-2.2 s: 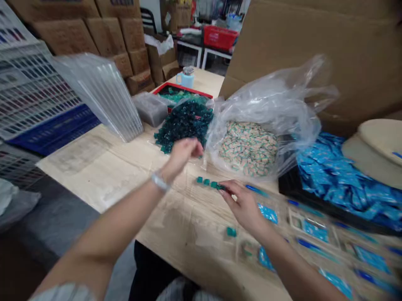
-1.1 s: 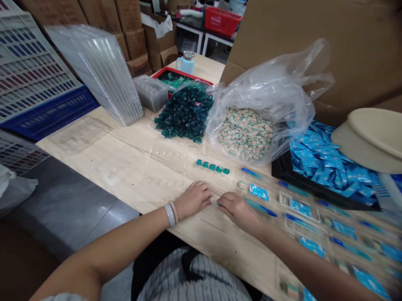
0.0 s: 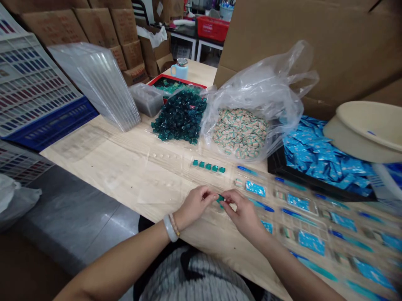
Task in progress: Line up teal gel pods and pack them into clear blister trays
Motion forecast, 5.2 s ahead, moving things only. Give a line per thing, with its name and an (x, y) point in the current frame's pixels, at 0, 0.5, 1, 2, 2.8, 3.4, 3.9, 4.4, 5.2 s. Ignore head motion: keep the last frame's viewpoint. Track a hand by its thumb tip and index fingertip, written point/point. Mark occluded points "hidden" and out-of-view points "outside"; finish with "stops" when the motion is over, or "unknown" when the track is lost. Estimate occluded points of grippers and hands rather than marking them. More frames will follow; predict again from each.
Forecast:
teal gel pod: hidden hidden hidden (193, 159) (209, 197) (206, 196) (204, 195) (203, 198) hidden
teal gel pod: hidden hidden hidden (190, 165) (186, 195) (199, 195) (183, 193) (188, 196) (200, 199)
left hand: (219, 198)/(217, 201) (200, 188)/(208, 187) (179, 138)/(179, 135) (190, 160)/(193, 158) (196, 197)/(198, 196) (196, 188)/(200, 192) (186, 194)/(189, 189) (187, 198)/(192, 191) (199, 198)/(203, 201)
right hand: (223, 201)/(221, 200) (219, 198)/(218, 194) (188, 136)/(184, 135) (194, 156)/(196, 159) (212, 198)/(209, 198) (199, 196)/(195, 191) (204, 195)/(200, 193) (207, 202)/(199, 196) (200, 200)/(201, 200)

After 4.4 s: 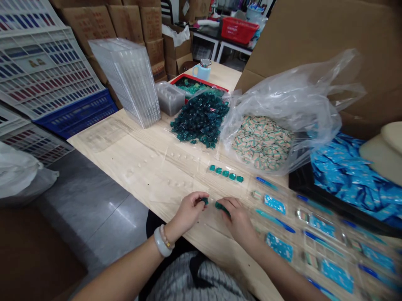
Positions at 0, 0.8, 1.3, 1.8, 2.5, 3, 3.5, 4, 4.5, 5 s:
teal gel pod: (203, 201) (217, 206) (216, 207) (215, 217) (210, 201) stops
teal gel pod: hidden hidden hidden hidden hidden hidden hidden (204, 140) (203, 160) (212, 166)
left hand: (205, 204)/(210, 197) (220, 207)/(222, 210) (221, 208)/(222, 208) (220, 217)/(219, 224) (206, 215)/(207, 215) (195, 134)/(195, 135) (195, 132)/(194, 130) (195, 136)/(196, 137) (198, 154)/(200, 159) (193, 140)/(193, 145)
right hand: (224, 211)/(216, 203) (220, 209)/(220, 208) (222, 210)/(218, 208) (220, 224)/(216, 217) (212, 204)/(213, 198) (203, 131)/(200, 130) (206, 131)/(203, 130) (203, 138)/(202, 135) (203, 162)/(201, 156) (207, 162)/(208, 163)

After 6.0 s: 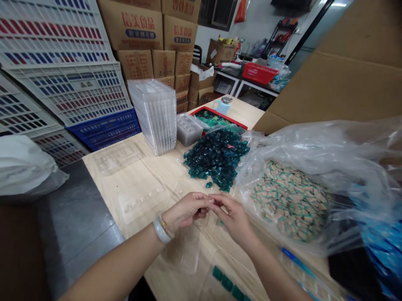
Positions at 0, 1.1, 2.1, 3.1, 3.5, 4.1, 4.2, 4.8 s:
teal gel pod: hidden (193, 180) (201, 220) (199, 198) hidden hidden hidden (194, 193)
teal gel pod: (209, 185) (209, 185) (209, 185) (209, 184) (209, 182) (205, 194) (205, 198) (197, 195)
left hand: (216, 201)/(213, 206) (194, 181)/(195, 178) (204, 219)/(208, 221) (193, 205)/(198, 196) (208, 186)/(210, 183) (207, 197)/(205, 196) (205, 201)/(204, 199) (200, 211)/(197, 217)
right hand: (211, 206)/(206, 199) (251, 109)/(253, 112) (205, 215)/(204, 221) (211, 188)/(207, 183) (211, 182)/(210, 182) (208, 199)/(204, 195) (207, 204)/(203, 200) (197, 217)/(192, 211)

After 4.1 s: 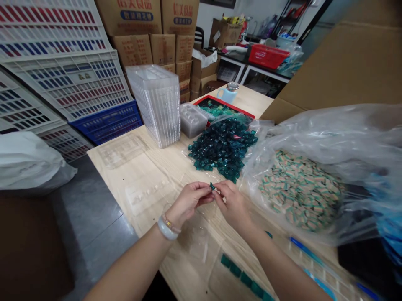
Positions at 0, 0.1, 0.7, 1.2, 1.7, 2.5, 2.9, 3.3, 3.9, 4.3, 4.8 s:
teal gel pod: (212, 186) (212, 191) (203, 188) (198, 186) stops
left hand: (214, 189)/(212, 189) (213, 194)/(212, 192) (207, 203)/(204, 209) (191, 198)/(192, 194) (191, 183)/(195, 182) (194, 146)/(199, 146) (195, 137)/(205, 145) (201, 168)/(203, 163) (200, 157)/(199, 153) (203, 169)/(206, 166) (183, 189)/(186, 189)
right hand: (216, 191)/(211, 188) (215, 196)/(210, 192) (205, 209)/(199, 204) (198, 187)/(199, 187) (202, 183)/(203, 176) (218, 125)/(218, 130) (208, 150)/(208, 154) (265, 82)/(273, 96) (222, 168)/(218, 170) (205, 172)/(207, 172) (190, 186)/(190, 188)

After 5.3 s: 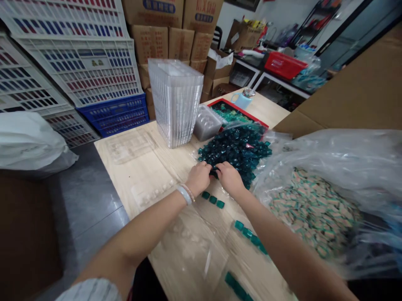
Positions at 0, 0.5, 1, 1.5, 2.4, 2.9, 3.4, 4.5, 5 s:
teal gel pod: hidden (230, 175) (238, 182) (229, 189) (205, 207) (211, 225) (202, 217) (191, 187) (195, 190)
left hand: (211, 175)/(213, 173) (229, 178)/(231, 174) (238, 184)/(241, 181) (229, 191)/(231, 187) (207, 209)/(206, 211) (210, 228)/(206, 229) (199, 214)/(202, 220) (187, 204)/(189, 204) (189, 194)/(188, 195)
right hand: (220, 171)/(216, 169) (234, 178)/(235, 173) (245, 184)/(244, 183) (234, 184)/(233, 189) (208, 202)/(208, 207) (207, 228)/(212, 229) (202, 224)/(199, 214) (193, 191)/(194, 188) (192, 192)/(190, 181)

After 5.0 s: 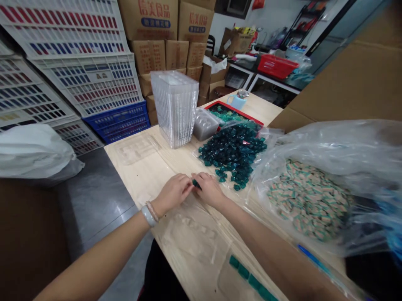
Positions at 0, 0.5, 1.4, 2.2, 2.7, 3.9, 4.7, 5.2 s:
teal gel pod: hidden hidden (183, 185) (177, 221) (173, 220) stops
teal gel pod: hidden hidden (217, 162) (211, 227) (203, 230) (209, 236) (217, 227) (204, 234)
left hand: (192, 186)/(192, 187) (208, 165)/(206, 165) (188, 188)/(186, 186) (180, 224)/(183, 219) (204, 236)/(207, 226) (209, 228)/(208, 226) (217, 231)/(217, 233) (208, 241)/(203, 241)
right hand: (195, 186)/(193, 176) (214, 167)/(210, 163) (215, 163)/(215, 163) (215, 223)/(216, 224) (208, 235)/(208, 231) (209, 239)/(209, 233) (224, 235)/(226, 239) (210, 237)/(212, 245)

